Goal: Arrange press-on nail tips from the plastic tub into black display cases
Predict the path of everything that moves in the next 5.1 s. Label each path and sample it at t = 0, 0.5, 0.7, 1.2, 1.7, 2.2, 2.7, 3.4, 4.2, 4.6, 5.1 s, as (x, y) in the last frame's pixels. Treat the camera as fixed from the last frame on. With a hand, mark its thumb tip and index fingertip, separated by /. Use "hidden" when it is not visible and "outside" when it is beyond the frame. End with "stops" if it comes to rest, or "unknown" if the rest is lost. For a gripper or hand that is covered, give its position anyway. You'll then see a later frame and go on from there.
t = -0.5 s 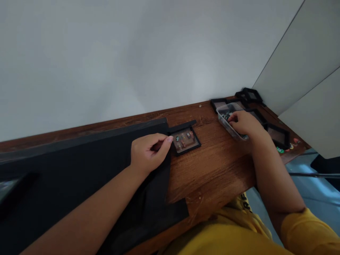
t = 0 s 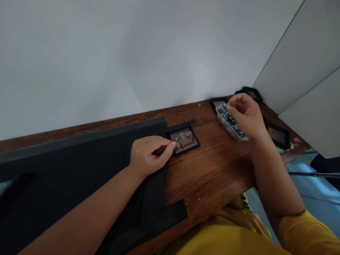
green press-on nail tip: (225, 106) (185, 145) (185, 146) (187, 145) (191, 135) (200, 137) hidden hidden hidden hidden hidden
left hand: (174, 141)/(172, 150) (184, 147)/(183, 142) (185, 147)/(184, 145) (187, 147)/(187, 149) (186, 147)/(183, 149) (185, 146)/(183, 149) (186, 149)/(187, 150) (186, 148)/(187, 147) (172, 137)/(174, 140) (171, 139)/(176, 141) (170, 138)/(177, 141)
right hand: (225, 108)/(226, 105) (184, 148)/(187, 138) (184, 148)/(187, 139) (185, 146)/(188, 137) (189, 138)/(192, 131) (203, 136)/(199, 133) (189, 145)/(184, 145) (187, 146)/(182, 146) (191, 139)/(184, 139) (187, 142)/(182, 142) (188, 142)/(183, 143)

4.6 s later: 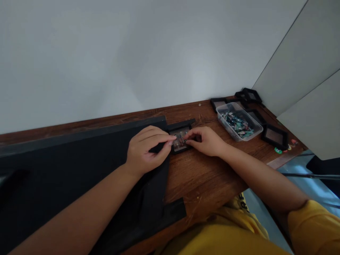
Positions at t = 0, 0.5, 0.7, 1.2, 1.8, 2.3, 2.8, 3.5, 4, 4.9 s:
left hand: (171, 137)/(177, 140) (171, 137)/(177, 140) (171, 137)/(177, 140) (170, 137)/(176, 139) (170, 140)/(177, 144) (171, 140)/(177, 145) (171, 141)/(178, 145) (172, 141)/(178, 144) (177, 140)/(180, 140) (175, 137)/(174, 136)
right hand: (186, 142)/(182, 141) (188, 142)/(183, 142) (188, 141)/(183, 139) (189, 140)/(185, 137) (192, 138)/(188, 136) (189, 140)/(189, 138) (188, 141)/(190, 142) (190, 141)/(188, 142) (186, 143)/(182, 136) (186, 146)/(187, 135)

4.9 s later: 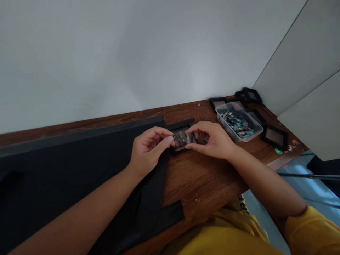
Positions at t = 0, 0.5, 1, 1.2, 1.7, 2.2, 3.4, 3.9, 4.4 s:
left hand: (173, 138)/(172, 136) (185, 148)/(186, 146) (188, 148)/(185, 146) (189, 149)/(184, 148) (190, 155)/(183, 149) (189, 151)/(184, 148) (183, 141)/(181, 145) (184, 141)/(183, 145) (182, 140)/(180, 143)
right hand: (185, 147)/(186, 135) (181, 150)/(182, 141) (181, 148)/(182, 140) (180, 150)/(182, 142) (182, 150)/(183, 141) (182, 149)/(184, 141) (182, 144)/(181, 141) (182, 145)/(179, 138) (183, 142)/(180, 141)

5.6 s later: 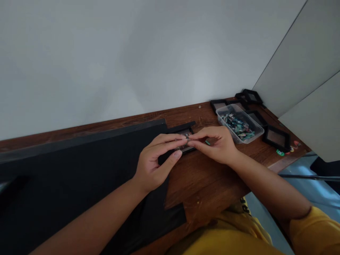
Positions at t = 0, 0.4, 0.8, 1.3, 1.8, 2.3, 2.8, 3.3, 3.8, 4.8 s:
green press-on nail tip: (208, 142) (208, 142) (208, 142) (208, 142) (208, 142) (204, 141) (193, 140) (195, 141) hidden hidden
pale glittery press-on nail tip: (188, 140) (193, 132) (191, 146) (189, 146) hidden hidden hidden hidden hidden hidden
left hand: (179, 149)/(190, 143) (171, 143)/(176, 143) (163, 133)/(150, 121) (165, 131)/(155, 118) (169, 133)/(163, 122) (169, 133)/(166, 123) (169, 132)/(168, 124) (169, 132)/(167, 124) (169, 132)/(168, 125) (169, 132)/(170, 128)
right hand: (187, 144)/(186, 141) (195, 135)/(194, 136) (194, 146)/(192, 148) (190, 146)/(189, 147) (213, 146)/(210, 140) (207, 141)/(205, 142) (198, 141)/(192, 142) (199, 141)/(193, 142) (199, 141)/(194, 138) (196, 144)/(192, 144)

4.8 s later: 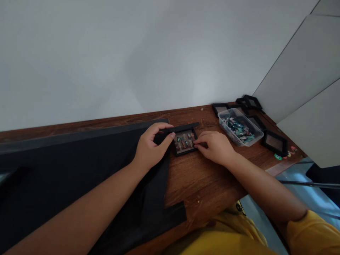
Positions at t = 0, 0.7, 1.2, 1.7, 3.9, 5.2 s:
black display case with nail tips: (184, 140) (187, 141) (185, 142) (186, 142) outside hidden
left hand: (172, 132)/(173, 128) (174, 134)/(175, 137) (185, 151)/(181, 128) (187, 152)/(182, 129) outside unknown
right hand: (197, 145)/(193, 145) (216, 253)/(204, 211) outside/(286, 230) outside/(225, 244) (188, 159)/(181, 134) (185, 164)/(179, 137)

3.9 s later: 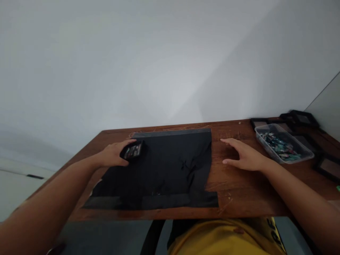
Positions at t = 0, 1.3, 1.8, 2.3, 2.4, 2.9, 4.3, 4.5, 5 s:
empty black display case: (329, 168) (329, 168) (329, 168) (328, 169) (336, 172) (265, 149) (225, 134) (224, 134) (222, 136)
right hand: (222, 161)/(218, 140) (219, 165)/(216, 143) (284, 133)/(281, 124) (326, 187)/(323, 161) (333, 188)/(327, 167) (252, 175)/(254, 127) (213, 148)/(223, 121) (213, 148)/(222, 122) (212, 149)/(220, 123)

